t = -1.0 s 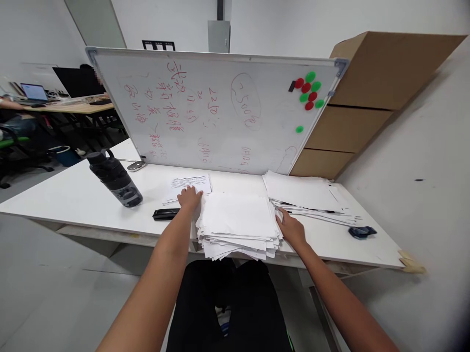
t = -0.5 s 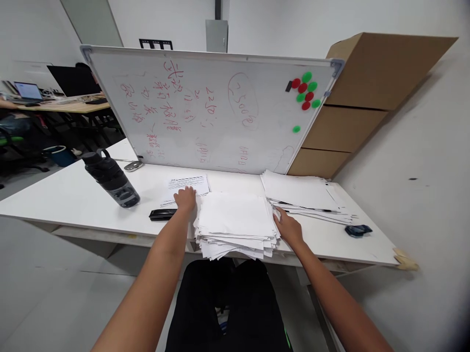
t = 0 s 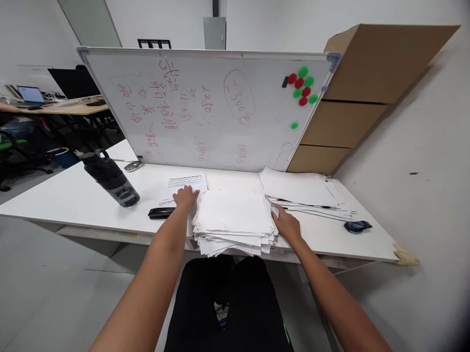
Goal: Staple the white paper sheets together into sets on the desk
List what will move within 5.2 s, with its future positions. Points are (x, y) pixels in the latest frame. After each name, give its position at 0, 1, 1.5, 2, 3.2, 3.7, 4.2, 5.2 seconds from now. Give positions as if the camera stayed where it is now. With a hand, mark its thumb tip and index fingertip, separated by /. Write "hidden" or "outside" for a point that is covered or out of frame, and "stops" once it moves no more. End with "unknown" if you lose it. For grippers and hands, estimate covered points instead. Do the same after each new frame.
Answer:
set of white printed sheets: (186, 186) (184, 186) (183, 186) (188, 186) (189, 184) (189, 185) (199, 193) (251, 238)
left hand: (198, 190)/(193, 190) (204, 193)/(205, 185) (202, 187)/(202, 187) (201, 186)/(198, 188) (205, 185)/(202, 184) (205, 188)/(205, 185) unknown
right hand: (273, 212)/(275, 206) (273, 211)/(276, 205) (273, 211)/(276, 205) (274, 211)/(276, 205) (273, 211)/(275, 205) (273, 211)/(275, 206) (273, 211)/(275, 205) (284, 243)/(291, 257)

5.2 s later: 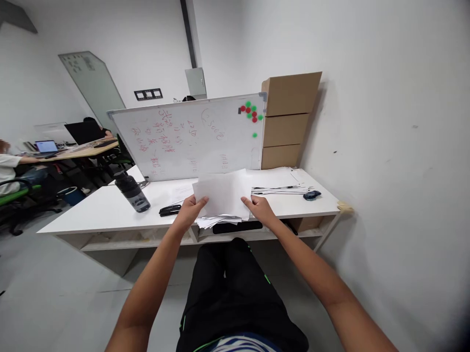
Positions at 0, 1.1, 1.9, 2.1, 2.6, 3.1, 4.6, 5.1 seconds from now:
set of white printed sheets: (222, 195) (225, 201) (203, 204) (196, 206) (194, 206) hidden (192, 208) (198, 194)
left hand: (208, 197)/(209, 195) (209, 205)/(207, 201) (170, 209)/(169, 206) (175, 210)/(169, 206) (175, 210)/(169, 206) (168, 205)/(169, 207) stops
right hand: (243, 198)/(251, 208) (238, 196)/(238, 196) (213, 198)/(213, 196) (207, 199)/(205, 197) (203, 199)/(202, 198) unknown

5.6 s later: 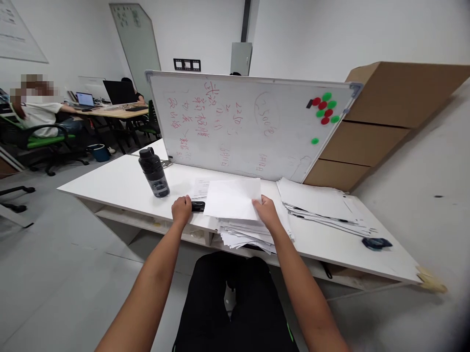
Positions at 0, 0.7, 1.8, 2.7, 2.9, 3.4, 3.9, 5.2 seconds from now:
set of white printed sheets: (233, 198) (254, 209) (254, 209) (254, 209) (254, 209) (254, 209) (254, 209) hidden
set of white paper sheets: (200, 189) (200, 189) (211, 187) (209, 184) (215, 185) (213, 185) (214, 186) (252, 222)
left hand: (187, 197)/(189, 202) (187, 196)/(188, 202) (223, 191)/(213, 184) (213, 189)/(209, 188) (214, 192)/(210, 189) (219, 191)/(211, 191) (216, 192)/(212, 189) (238, 233)/(250, 218)
right hand: (253, 200)/(251, 201) (288, 210)/(293, 201) (291, 217)/(287, 217) (290, 217)/(287, 217) (290, 218)/(287, 217) (290, 218)/(288, 217) (290, 218)/(288, 218) (283, 240)/(270, 223)

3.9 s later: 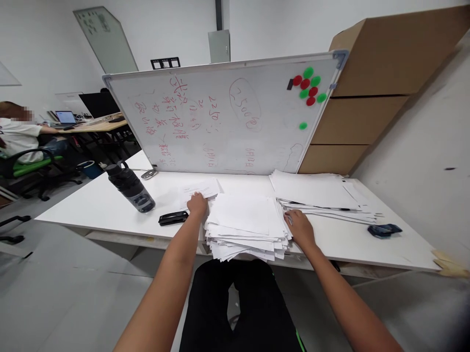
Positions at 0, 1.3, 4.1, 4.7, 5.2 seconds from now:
set of white paper sheets: (202, 192) hidden (190, 247) (186, 257) (196, 261)
left hand: (204, 198)/(201, 195) (214, 258)/(230, 234) (170, 222)/(167, 213) (173, 223)/(169, 214) (169, 208)/(171, 212)
right hand: (286, 216)/(284, 215) (269, 258)/(256, 234) (229, 222)/(229, 221) (221, 221)/(223, 224) (221, 222)/(223, 224)

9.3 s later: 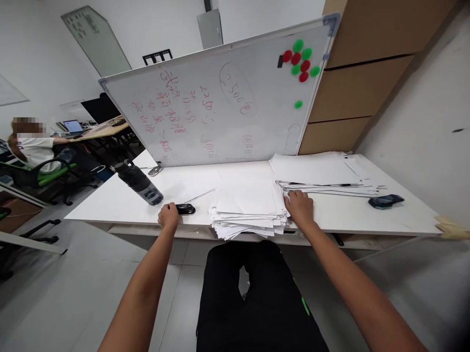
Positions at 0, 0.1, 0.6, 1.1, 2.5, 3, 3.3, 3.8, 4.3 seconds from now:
set of white paper sheets: (197, 187) (197, 187) (197, 185) (199, 185) (194, 164) (248, 219) (249, 229) (251, 216) (250, 191)
left hand: (171, 204)/(173, 205) (175, 202)/(176, 202) (199, 196)/(197, 192) (198, 192)/(197, 193) (193, 168)/(186, 170) (237, 248)/(238, 250) (238, 260)/(240, 252) (221, 225)/(222, 222) (233, 200)/(232, 197)
right hand: (287, 197)/(290, 196) (287, 197)/(290, 196) (287, 196)/(289, 195) (288, 197)/(289, 195) (287, 196)/(288, 194) (303, 234)/(279, 231) (277, 238)/(271, 233) (274, 232)/(269, 223) (270, 204)/(268, 206)

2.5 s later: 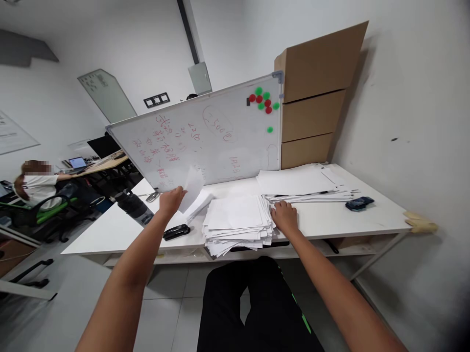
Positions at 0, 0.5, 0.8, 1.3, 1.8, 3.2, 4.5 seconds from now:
set of white paper sheets: (190, 188) (243, 237) (245, 247) (244, 234) (242, 208) hidden (215, 223)
left hand: (186, 192)/(181, 194) (226, 263)/(227, 265) (229, 275)/(231, 267) (208, 240)/(211, 238) (221, 217)/(221, 215) (199, 238)/(196, 229) (179, 231)/(176, 228)
right hand: (274, 209)/(276, 207) (283, 241)/(265, 242) (262, 249)/(258, 245) (255, 241)/(253, 235) (254, 218)/(255, 220) unknown

